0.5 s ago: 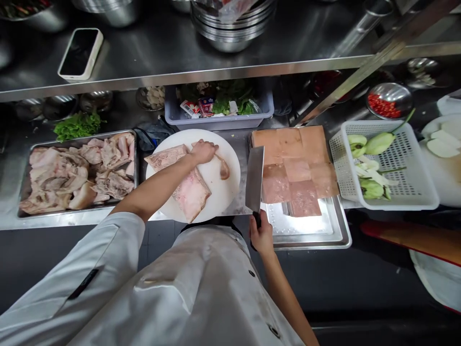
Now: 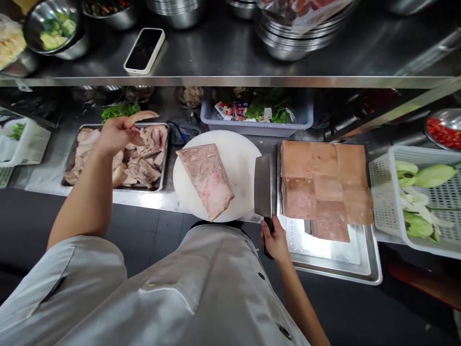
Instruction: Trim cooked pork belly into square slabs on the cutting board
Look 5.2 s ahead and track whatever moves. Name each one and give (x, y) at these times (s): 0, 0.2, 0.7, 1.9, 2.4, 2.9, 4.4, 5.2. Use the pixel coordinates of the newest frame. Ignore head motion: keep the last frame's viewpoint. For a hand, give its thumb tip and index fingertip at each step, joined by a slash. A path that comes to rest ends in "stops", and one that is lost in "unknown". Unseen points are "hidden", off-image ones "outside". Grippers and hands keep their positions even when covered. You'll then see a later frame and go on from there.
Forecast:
steel cleaver with black handle: (264, 190) (254, 189) (252, 191) (301, 139) (216, 186) (216, 190) (211, 182) (198, 190)
large pork belly slab: (207, 179) (207, 179) (208, 179) (234, 168) (235, 167) (234, 169) (227, 169) (227, 170)
short curved pork trimming: (200, 167) (179, 164) (134, 158) stops
pork edge strip with skin: hidden hidden hidden hidden hidden hidden (204, 178) (189, 183)
right hand: (261, 220)/(265, 226) (253, 219)/(258, 223) (251, 222)/(257, 224) (284, 183)/(290, 187) (227, 225)/(227, 219) (224, 220)/(224, 216) (222, 217)/(223, 210) (204, 215)/(211, 210)

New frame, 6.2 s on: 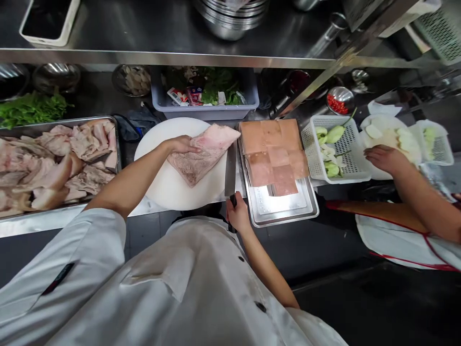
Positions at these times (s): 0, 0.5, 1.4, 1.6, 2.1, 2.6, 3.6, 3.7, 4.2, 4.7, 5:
steel cleaver with black handle: (230, 173) (199, 164) (192, 157) (183, 143) (183, 137) (189, 149) (208, 183) (203, 177) (209, 165) (179, 178) (174, 183)
large pork belly slab: (185, 163) (180, 167) (178, 163) (174, 161) (176, 162) (174, 156) (175, 160) (173, 158) (178, 165) stops
long pink pork strip: hidden hidden hidden hidden hidden hidden (202, 165) (202, 165) (216, 160) stops
right hand: (227, 201)/(230, 202) (216, 188)/(213, 185) (207, 190)/(202, 183) (201, 178)/(196, 174) (196, 169)/(193, 166) (207, 186)/(204, 183) (219, 209)/(214, 206) (218, 205)/(214, 202) (223, 190)/(221, 188) (199, 211)/(199, 209) (191, 217)/(192, 214)

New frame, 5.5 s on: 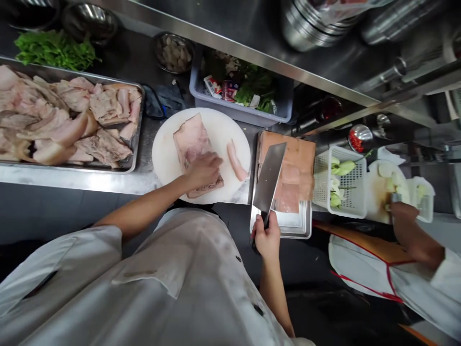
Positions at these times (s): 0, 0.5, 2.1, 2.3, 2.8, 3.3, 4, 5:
steel cleaver with black handle: (268, 181) (270, 190) (238, 185) (241, 179) (249, 174) (266, 137) (255, 179) (228, 167)
large pork belly slab: (197, 154) (197, 156) (194, 180) (195, 178) (201, 166) (217, 139) (207, 154) (213, 159)
long pink pork strip: (236, 161) (247, 154) (72, 135) stops
left hand: (215, 168)/(220, 166) (237, 150)/(242, 150) (173, 169)/(174, 167) (172, 173)/(175, 172) (183, 156)/(179, 150) (198, 151)/(201, 136) (220, 128)/(211, 123) (217, 163)/(214, 154)
right hand: (256, 214)/(260, 219) (264, 216)/(266, 222) (241, 213)/(238, 210) (246, 208)/(245, 206) (251, 200)/(252, 199) (264, 174)/(264, 172) (255, 205)/(258, 206) (238, 206)/(235, 200)

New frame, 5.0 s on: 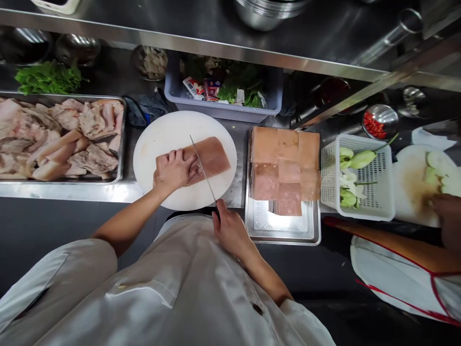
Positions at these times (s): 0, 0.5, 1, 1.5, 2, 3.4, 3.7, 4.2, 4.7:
steel cleaver with black handle: (204, 172) (201, 166) (200, 166) (199, 166) (198, 163) (200, 165) (195, 151) (249, 189) (241, 190)
large pork belly slab: (193, 163) (194, 162) (194, 162) (194, 163) (193, 162) (182, 165) (178, 166) (160, 126) (167, 128)
left hand: (196, 168)/(194, 159) (196, 167)/(194, 159) (195, 167)/(193, 156) (194, 168)/(193, 157) (194, 168)/(193, 156) (196, 169)/(196, 161) (186, 180)/(187, 162) (194, 139)/(186, 123) (214, 164)/(212, 154)
right hand: (215, 214)/(214, 207) (213, 210)/(212, 205) (212, 210)/(211, 205) (211, 212)/(210, 206) (210, 209)/(209, 205) (208, 198)/(207, 190) (202, 183)/(202, 176) (244, 221)/(249, 226) (238, 219)/(241, 220)

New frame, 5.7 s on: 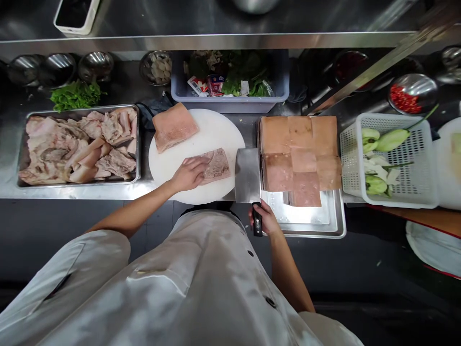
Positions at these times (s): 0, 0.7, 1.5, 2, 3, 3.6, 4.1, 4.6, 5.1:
steel cleaver with black handle: (248, 179) (244, 170) (240, 163) (235, 156) (227, 144) (229, 166) (227, 166) (225, 172) (216, 163)
square pork belly piece: (212, 166) (212, 164) (212, 163) (210, 163) (211, 161) (209, 164) (208, 164) (209, 161) (209, 155)
left hand: (203, 175)/(212, 166) (223, 172)/(222, 152) (222, 172)/(223, 153) (221, 171)/(222, 152) (207, 163)/(210, 157) (205, 164)/(209, 160) (198, 163)/(201, 160) (198, 164)/(200, 161) (197, 166)/(199, 162)
right hand: (253, 204)/(256, 206) (251, 191)/(256, 197) (250, 182)/(256, 186) (243, 175)/(251, 179) (234, 167)/(241, 172) (236, 182)/(243, 187) (233, 181)/(241, 185) (231, 184)/(239, 189) (225, 183)/(233, 187)

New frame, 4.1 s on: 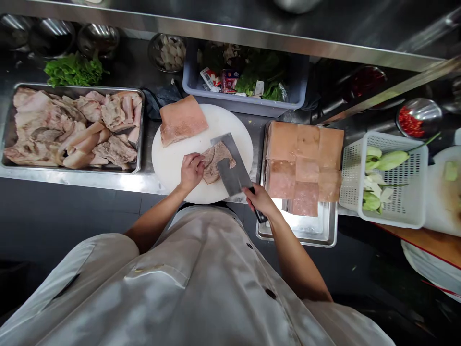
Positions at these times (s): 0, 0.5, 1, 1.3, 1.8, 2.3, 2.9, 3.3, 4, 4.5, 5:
steel cleaver with black handle: (233, 167) (231, 174) (223, 163) (226, 181) (218, 172) (211, 172) (211, 177) (208, 180) (252, 184) (249, 185) (248, 180)
square pork belly piece: (215, 163) (216, 161) (216, 154) (219, 155) (215, 149) (215, 149) (215, 149) (215, 149) (211, 154) (218, 144) (206, 164)
thin lean pork slice: hidden hidden (209, 145) (208, 153) (200, 150) (199, 148) (199, 144) (186, 148) (100, 138) stops
left hand: (204, 161)/(207, 158) (204, 162)/(206, 159) (202, 163)/(204, 160) (199, 162)/(203, 161) (195, 158)/(200, 158) (192, 160)/(196, 157) (193, 156)/(192, 151) (181, 156)/(175, 159) (196, 167)/(204, 163) (209, 154)/(211, 144) (209, 160)/(210, 152)
right hand: (238, 183)/(245, 189) (236, 187)/(242, 192) (230, 185)/(237, 190) (231, 191)/(238, 195) (226, 188)/(232, 192) (220, 189)/(226, 193) (219, 193)/(226, 197) (224, 200)/(231, 203) (251, 207)/(256, 214) (246, 213)/(251, 215) (248, 212)/(249, 207)

